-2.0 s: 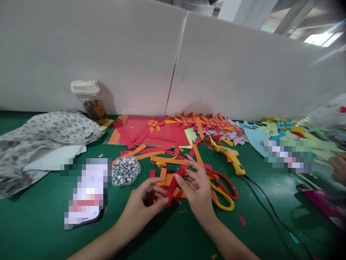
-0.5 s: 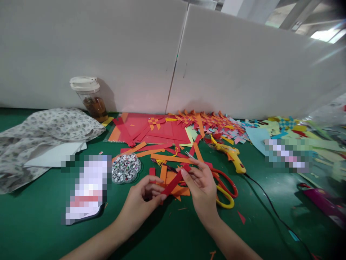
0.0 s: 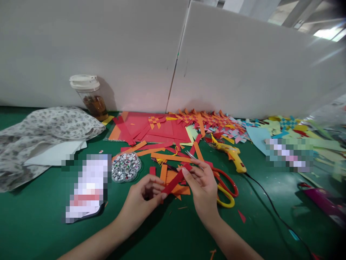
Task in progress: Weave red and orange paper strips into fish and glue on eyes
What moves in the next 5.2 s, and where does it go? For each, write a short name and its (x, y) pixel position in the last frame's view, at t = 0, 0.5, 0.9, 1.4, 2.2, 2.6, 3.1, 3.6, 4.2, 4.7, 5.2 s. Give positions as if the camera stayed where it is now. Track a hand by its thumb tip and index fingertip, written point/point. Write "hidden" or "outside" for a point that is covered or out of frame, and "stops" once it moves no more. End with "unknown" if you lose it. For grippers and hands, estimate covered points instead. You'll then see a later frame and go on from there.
red paper strip: (174, 183) (174, 181) (174, 181) (174, 184) (167, 200) (169, 199) (166, 201) (165, 193) (163, 189) (169, 171) (170, 172)
scissors with red and yellow handles: (214, 178) (214, 178) (214, 178) (214, 178) (214, 178) (214, 178) (214, 178) (208, 174) (227, 164) (196, 183) (200, 175)
left hand: (167, 194)/(163, 186) (161, 188)/(159, 191) (157, 188)/(154, 190) (170, 196)/(166, 213) (168, 196)/(164, 210) (169, 198)/(169, 207) (167, 193)/(165, 200) (164, 189)/(163, 194) (163, 186)/(161, 191) (169, 167)/(168, 171) (170, 168)/(168, 172)
right hand: (185, 170)/(191, 162) (186, 169)/(192, 162) (186, 169)/(192, 164) (184, 171)/(191, 164) (176, 178)/(182, 170) (178, 176)/(184, 170) (189, 170)/(189, 165) (221, 186)/(215, 171) (221, 175)/(222, 169) (172, 187)/(183, 178) (177, 188)/(187, 180)

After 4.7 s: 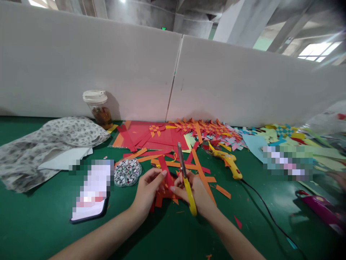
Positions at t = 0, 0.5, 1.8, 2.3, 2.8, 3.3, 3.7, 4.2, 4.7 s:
red paper strip: (167, 174) (167, 176) (164, 169) (161, 168) (159, 168) stops
scissors with red and yellow handles: (186, 181) (190, 175) (188, 176) (183, 182) (180, 185) (179, 184) (179, 184) (179, 183) (183, 183)
right hand: (169, 189)/(179, 181) (173, 190)/(183, 184) (179, 184)/(189, 180) (180, 192)/(187, 185) (178, 197)/(185, 187) (179, 195)/(186, 188) (178, 194)/(184, 186) (177, 194)/(184, 188) (181, 192)/(187, 186)

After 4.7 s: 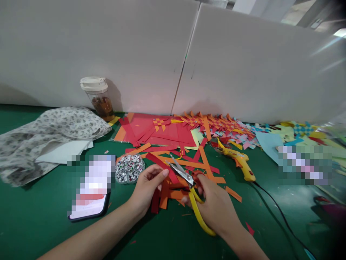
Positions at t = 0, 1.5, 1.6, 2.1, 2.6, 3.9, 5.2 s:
red paper strip: (163, 167) (165, 168) (165, 168) (169, 171) (170, 172) (176, 181) (171, 178)
scissors with red and yellow handles: (193, 188) (193, 186) (192, 187) (190, 190) (190, 190) (194, 196) (187, 190)
left hand: (168, 171)/(164, 176) (170, 172)/(166, 177) (170, 173)/(167, 177) (172, 177)/(169, 181) (173, 176)/(171, 180) (175, 175)/(172, 179) (165, 168)/(166, 173)
right hand: (188, 194)/(195, 188) (188, 192)/(195, 184) (188, 193)/(195, 185) (187, 196)/(192, 187) (184, 194)/(195, 193) (180, 203)/(187, 203) (180, 203)/(190, 196)

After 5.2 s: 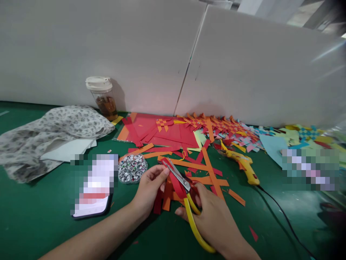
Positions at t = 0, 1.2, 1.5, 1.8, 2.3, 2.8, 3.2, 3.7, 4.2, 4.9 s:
scissors with red and yellow handles: (189, 192) (196, 189) (190, 192) (188, 194) (188, 193) (189, 192) (190, 191) (191, 192) (190, 193) (189, 194)
left hand: (168, 169)/(169, 174) (169, 169)/(170, 174) (169, 170)/(170, 174) (169, 170)/(169, 174) (169, 170)/(170, 175) (169, 169)/(170, 174) (172, 172)/(173, 177) (171, 173)/(172, 176) (174, 175)/(173, 179) (174, 176)/(174, 180)
right hand: (182, 205)/(193, 198) (186, 196)/(194, 191) (184, 201)/(194, 196) (184, 202)/(193, 197) (181, 200)/(191, 194) (183, 199)/(192, 197) (185, 198)/(194, 192) (186, 198)/(194, 192) (186, 200)/(195, 195) (185, 200)/(193, 195)

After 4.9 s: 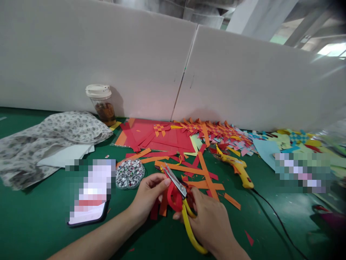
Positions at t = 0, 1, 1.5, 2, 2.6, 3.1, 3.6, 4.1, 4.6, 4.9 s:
red paper strip: (170, 190) (171, 189) (171, 189) (170, 190) (170, 190) (173, 188) (172, 188) (179, 195) stops
scissors with red and yellow handles: (185, 199) (186, 197) (186, 198) (186, 198) (186, 198) (196, 190) (197, 192) (199, 198) stops
left hand: (170, 180)/(170, 184) (171, 179)/(170, 184) (172, 180)/(172, 185) (171, 180)/(172, 185) (170, 179)/(172, 184) (167, 176)/(168, 180) (169, 177)/(168, 180) (177, 184)/(173, 188) stops
right hand: (181, 204)/(189, 200) (181, 205)/(191, 200) (180, 206)/(189, 200) (181, 205)/(189, 200) (180, 203)/(188, 200) (189, 196)/(198, 192) (186, 195)/(194, 199) (181, 208)/(192, 199) stops

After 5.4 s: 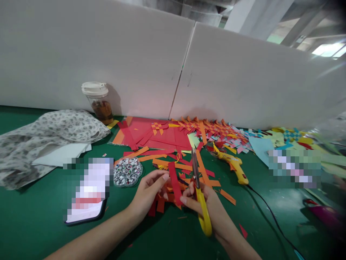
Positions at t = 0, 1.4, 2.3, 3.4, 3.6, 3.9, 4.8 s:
red paper strip: (175, 184) (163, 168) (162, 186) (152, 191) stops
scissors with red and yellow handles: (199, 190) (209, 169) (210, 172) stops
orange paper strip: (171, 197) (171, 197) (171, 197) (176, 200) (177, 198) (206, 172) (187, 183)
red paper strip: (152, 209) (152, 209) (157, 185) (152, 182) stops
orange paper strip: (161, 203) (161, 203) (166, 190) (157, 190) stops
left hand: (170, 176)/(171, 177) (159, 183)/(159, 170) (158, 210)/(161, 205) (149, 214)/(148, 220) (150, 214)/(150, 221) (148, 212)/(149, 221) (148, 211)/(151, 217)
right hand: (180, 198)/(190, 191) (209, 176)/(216, 168) (194, 179)/(190, 176) (180, 199)/(187, 194) (180, 198)/(188, 198) (202, 176)/(207, 171) (188, 184)/(185, 184)

